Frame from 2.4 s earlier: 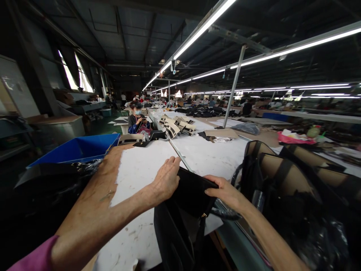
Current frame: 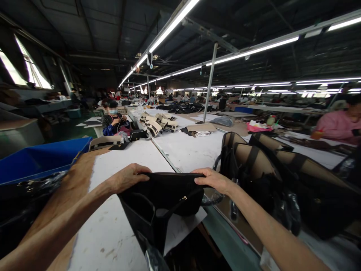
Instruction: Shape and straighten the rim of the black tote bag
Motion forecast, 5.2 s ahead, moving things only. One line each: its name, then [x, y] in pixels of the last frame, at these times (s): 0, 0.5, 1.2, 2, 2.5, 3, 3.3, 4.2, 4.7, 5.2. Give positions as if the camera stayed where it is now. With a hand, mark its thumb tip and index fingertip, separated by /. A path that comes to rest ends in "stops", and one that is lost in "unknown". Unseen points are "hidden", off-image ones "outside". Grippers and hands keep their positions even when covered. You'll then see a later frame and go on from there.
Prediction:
black tote bag: [161, 207] [161, 206] [162, 210] [161, 213] [161, 214] [158, 210] [163, 208] [154, 237] [141, 233] [143, 234]
left hand: [149, 180]/[153, 181] [151, 180]/[155, 183] [151, 183]/[155, 185] [150, 182]/[154, 184] [151, 177]/[153, 182] [154, 175]/[154, 182] [154, 174]/[153, 182] [165, 182]/[167, 185] [138, 186]/[138, 175] [143, 190]/[146, 189]
right hand: [195, 183]/[187, 178] [195, 177]/[193, 176] [192, 176]/[190, 176] [164, 175]/[168, 181] [157, 174]/[160, 179] [163, 175]/[168, 178] [193, 172]/[198, 179] [174, 206]/[171, 189] [162, 181]/[163, 184] [163, 178]/[161, 181]

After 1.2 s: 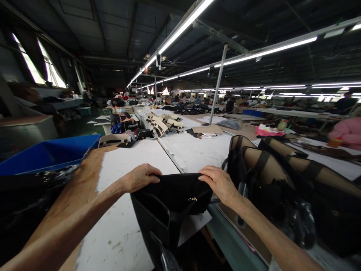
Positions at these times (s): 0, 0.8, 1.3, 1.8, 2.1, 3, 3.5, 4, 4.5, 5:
black tote bag: [169, 208] [168, 211] [168, 212] [166, 208] [170, 206] [161, 233] [149, 228] [151, 230] [148, 229] [143, 229]
left hand: [159, 181]/[163, 183] [158, 180]/[162, 182] [159, 175]/[161, 180] [162, 174]/[161, 180] [162, 173]/[161, 180] [173, 181]/[174, 184] [148, 183]/[147, 172] [152, 187]/[154, 186] [147, 182]/[147, 182] [147, 181]/[152, 172]
right hand: [200, 177]/[197, 177] [172, 174]/[176, 180] [165, 173]/[167, 178] [171, 174]/[175, 177] [201, 173]/[205, 180] [181, 205]/[178, 188] [170, 180]/[170, 183] [170, 177]/[169, 180] [167, 177]/[170, 182] [161, 179]/[160, 179]

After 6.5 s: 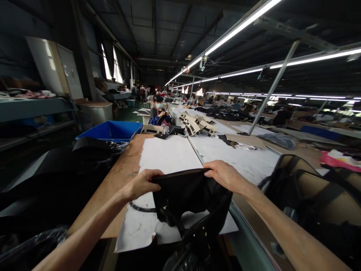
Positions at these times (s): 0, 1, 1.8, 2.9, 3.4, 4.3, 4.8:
black tote bag: [193, 207] [198, 202] [199, 203] [201, 205] [201, 207] [181, 199] [186, 205]
left hand: [161, 191]/[166, 184] [175, 173]/[175, 173] [182, 172]/[183, 172] [201, 173]/[198, 177] [208, 174]/[206, 178] [191, 165]/[188, 169] [195, 170]/[188, 174]
right hand: [208, 175]/[208, 177] [213, 175]/[217, 182] [213, 175]/[219, 182] [215, 176]/[220, 184] [214, 176]/[214, 182] [202, 167]/[204, 173] [171, 201]/[167, 190]

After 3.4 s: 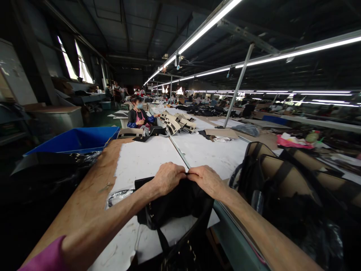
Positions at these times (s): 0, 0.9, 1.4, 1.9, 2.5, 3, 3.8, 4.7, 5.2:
black tote bag: [178, 212] [156, 209] [158, 216] [188, 221] [175, 187] [166, 202] [164, 205] [161, 200] [160, 200]
left hand: [183, 174]/[182, 179] [166, 168]/[164, 173] [169, 174]/[163, 178] [143, 164]/[143, 167] [150, 197]/[148, 177] [128, 178]/[132, 180] [149, 177]/[161, 171] [156, 173]/[154, 180] [155, 171]/[155, 176]
right hand: [189, 176]/[190, 182] [177, 168]/[180, 174] [139, 217]/[134, 206] [164, 190]/[165, 196] [207, 170]/[205, 165] [185, 207]/[185, 214] [197, 186]/[197, 182] [192, 183]/[192, 175] [188, 183]/[187, 176]

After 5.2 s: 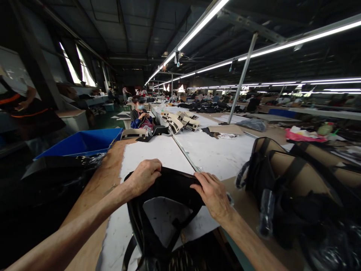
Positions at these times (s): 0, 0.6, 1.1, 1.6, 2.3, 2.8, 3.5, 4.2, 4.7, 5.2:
black tote bag: [165, 202] [164, 203] [163, 204] [163, 204] [168, 200] [169, 199] [179, 215] [176, 210] stops
left hand: [159, 173]/[159, 178] [158, 175]/[158, 178] [158, 175]/[159, 177] [157, 173]/[159, 175] [165, 170]/[169, 171] [165, 169]/[168, 170] [185, 176]/[191, 171] [150, 181]/[163, 177] [157, 181]/[167, 178] [161, 181]/[170, 178]
right hand: [193, 184]/[192, 177] [193, 178]/[194, 180] [183, 175]/[183, 178] [174, 172]/[173, 177] [196, 174]/[196, 176] [204, 173]/[200, 176] [190, 183]/[193, 185] [194, 177]/[200, 184] [181, 171]/[185, 173] [177, 172]/[183, 174]

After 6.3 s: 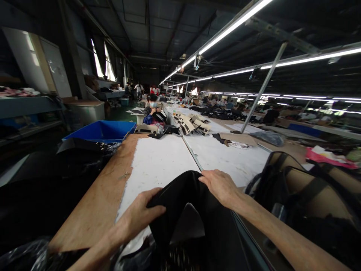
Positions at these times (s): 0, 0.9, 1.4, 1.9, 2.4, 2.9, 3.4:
black tote bag: [195, 217] [185, 209] [190, 209] stops
left hand: [165, 208]/[169, 193] [157, 178]/[162, 166] [175, 182]/[183, 174] [185, 176]/[189, 177] [188, 186]/[189, 189] [190, 180]/[191, 180] [187, 174]/[186, 176]
right hand: [202, 177]/[207, 185] [207, 186]/[203, 179] [207, 186]/[210, 189] [207, 185]/[210, 186] [206, 181]/[208, 184] [203, 184]/[206, 183] [202, 181]/[207, 184]

